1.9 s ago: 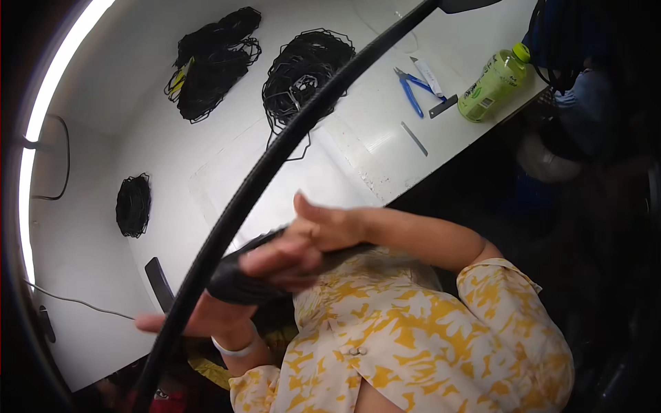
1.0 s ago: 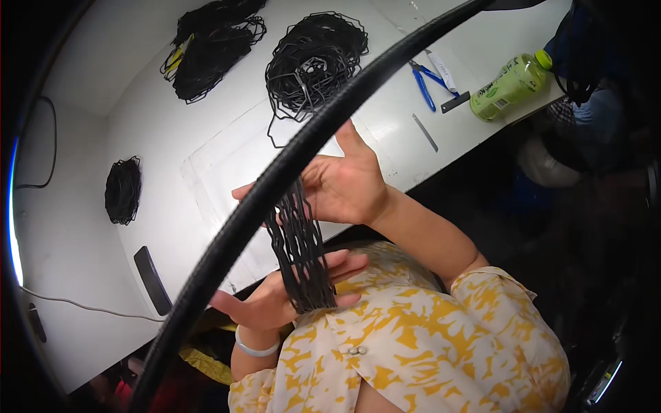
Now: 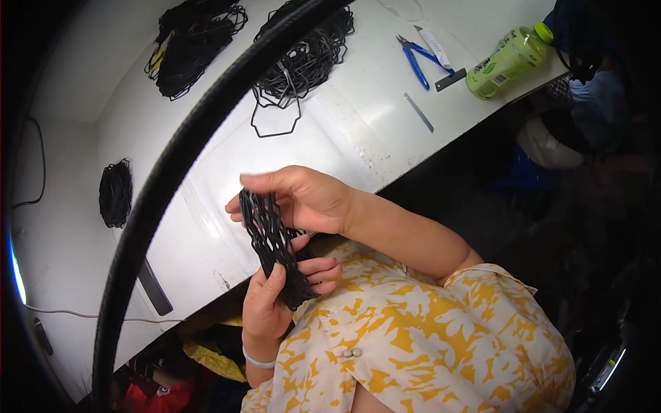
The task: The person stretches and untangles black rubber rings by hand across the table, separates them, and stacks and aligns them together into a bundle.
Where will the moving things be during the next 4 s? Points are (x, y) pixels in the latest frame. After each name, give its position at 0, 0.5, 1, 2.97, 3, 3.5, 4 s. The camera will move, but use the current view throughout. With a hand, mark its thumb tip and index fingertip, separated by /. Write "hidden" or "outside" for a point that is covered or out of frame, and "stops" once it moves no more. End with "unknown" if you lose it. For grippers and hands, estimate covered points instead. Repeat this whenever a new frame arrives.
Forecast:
bundle of black rubber rings: (274, 248) (267, 234) (264, 236) (247, 240) stops
left hand: (270, 261)/(305, 238) (245, 257)/(268, 242) (251, 255)/(268, 249) (250, 256)/(251, 249) (251, 257)/(252, 250) stops
right hand: (256, 151)/(233, 209) (268, 213)/(261, 211) (259, 218)/(247, 214) (283, 258)/(279, 248) (283, 258)/(278, 248) (286, 261)/(284, 253) (279, 256)/(280, 249)

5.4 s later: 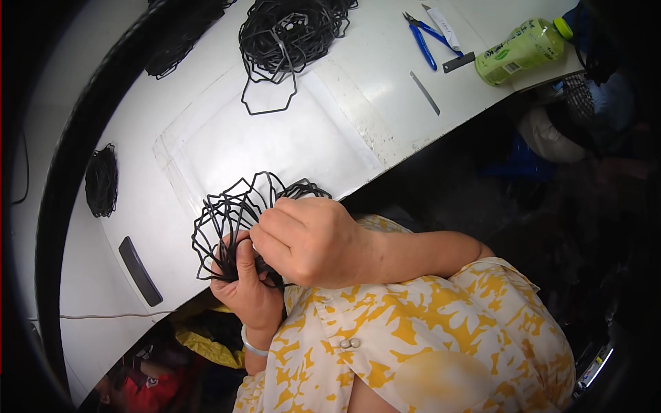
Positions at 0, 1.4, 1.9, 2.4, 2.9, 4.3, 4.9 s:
bundle of black rubber rings: (236, 225) (237, 226) (238, 225) (236, 227) (234, 227) (197, 195) (199, 191)
single black rubber ring: hidden hidden hidden hidden hidden (197, 139) (366, 16)
left hand: (242, 241)/(244, 235) (232, 236)/(236, 229) (230, 235)/(234, 228) (247, 240)/(244, 234) (242, 242)/(244, 235) (161, 200)/(182, 172) (188, 212)/(179, 198)
right hand: (276, 247)/(278, 240) (262, 233)/(260, 227) (283, 222)/(274, 217) (279, 244)/(276, 236) (269, 239)/(267, 233) (178, 141)/(187, 134) outside

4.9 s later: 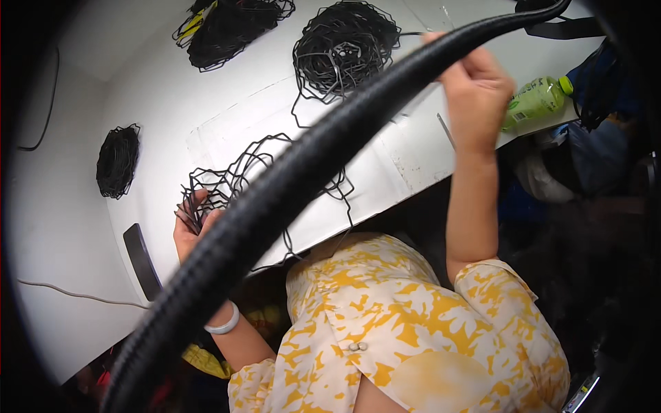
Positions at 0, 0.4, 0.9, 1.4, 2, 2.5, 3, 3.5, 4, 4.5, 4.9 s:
bundle of black rubber rings: (229, 191) (258, 214) (211, 222) (221, 234) (221, 234) (229, 232) (224, 229) (226, 257) (232, 257) (233, 258) (238, 258)
single black rubber ring: (415, 62) (476, 108) (479, 115) stops
left hand: (215, 210)/(205, 194) (205, 214)/(190, 202) (177, 227)/(186, 226) (196, 248)/(201, 247) (192, 249)/(201, 252) (203, 252)/(211, 250) (204, 272)/(220, 242) (186, 271)/(193, 268) (195, 271)/(201, 270) (202, 271)/(209, 270) (208, 264)/(228, 250)
right hand: (429, 39)/(426, 38) (457, 124)/(467, 138) (334, 257)/(330, 248) (384, 107)/(387, 97) (332, 224)/(321, 208) (379, 105)/(375, 85) (249, 281)/(240, 269) (339, 235)/(338, 215) (390, 63)/(385, 66) (290, 193)/(293, 183) (272, 137)/(280, 124)

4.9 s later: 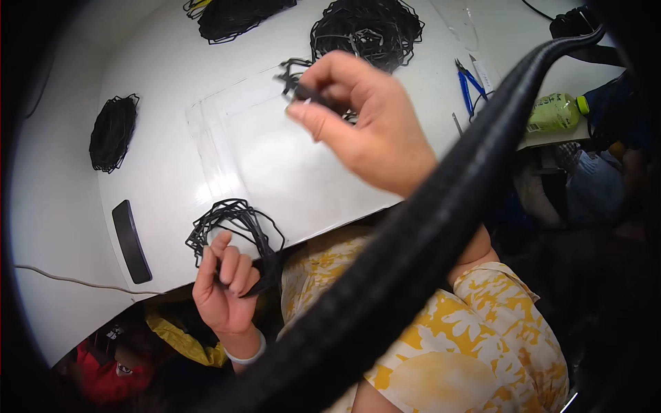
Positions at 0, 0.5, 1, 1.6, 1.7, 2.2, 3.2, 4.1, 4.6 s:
bundle of black rubber rings: (236, 243) (246, 217) (214, 245) (267, 230) (299, 213) (284, 199) (309, 244) (274, 194) (286, 115)
left hand: (202, 247)/(226, 233) (199, 215)/(219, 200) (174, 249)/(203, 234) (284, 269)/(304, 249) (336, 275)/(354, 255) (166, 266)/(266, 183) (169, 289)/(347, 192) (183, 233)/(315, 201) (195, 115)/(318, 137)
right hand: (294, 111)/(305, 98) (310, 197)/(310, 183) (323, 220)/(327, 213) (343, 219)/(292, 263) (356, 158)/(285, 250) (306, 161)/(228, 220) (356, 126)/(286, 212) (312, 43)/(225, 144) (353, 5)/(249, 59)

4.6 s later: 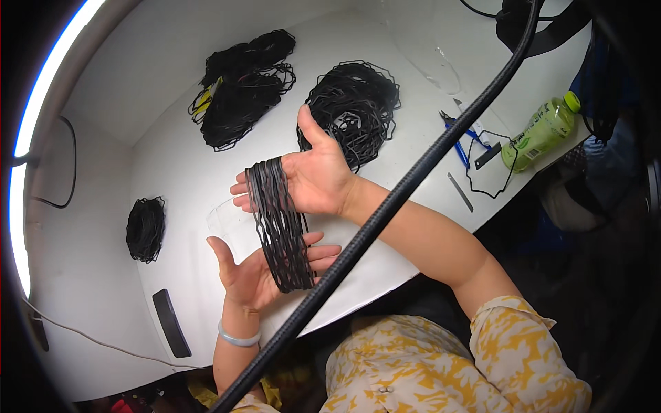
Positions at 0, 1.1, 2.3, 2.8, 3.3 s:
bundle of black rubber rings: (279, 225) (225, 259) (270, 222) (240, 265) (230, 254)
left hand: (203, 237)/(316, 236) (128, 264)/(220, 210) (196, 244)/(309, 244) (138, 247)/(217, 198) (138, 245)/(206, 199)
right hand: (311, 103)/(241, 175) (269, 175)/(238, 248) (319, 103)/(237, 174) (267, 187)/(233, 299) (265, 199)/(234, 280)

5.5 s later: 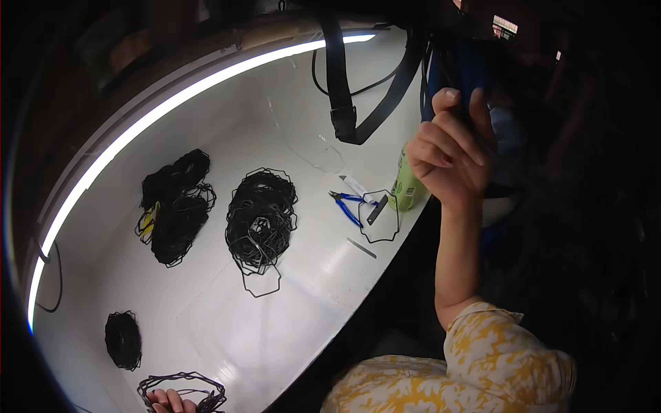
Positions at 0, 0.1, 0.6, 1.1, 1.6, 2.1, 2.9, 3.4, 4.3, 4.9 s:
bundle of black rubber rings: (184, 392) (188, 394) (217, 351) (214, 316) (210, 312) (203, 355) (218, 324) (216, 316) (197, 342) (199, 345)
left hand: (151, 408)/(154, 397) (153, 409)/(156, 397) (209, 350)/(231, 327) (212, 351)/(254, 320) (162, 328)/(218, 298) (135, 328)/(197, 296) (161, 335)/(248, 314) (170, 329)/(253, 309) unknown
right hand: (479, 86)/(452, 91) (495, 139)/(395, 133) (247, 305)/(228, 350) (204, 225)/(174, 294) (210, 225)/(170, 297) (201, 327)/(207, 393) (209, 232)/(184, 301) (214, 224)/(179, 296) (196, 293)/(193, 369) (200, 299)/(196, 367)

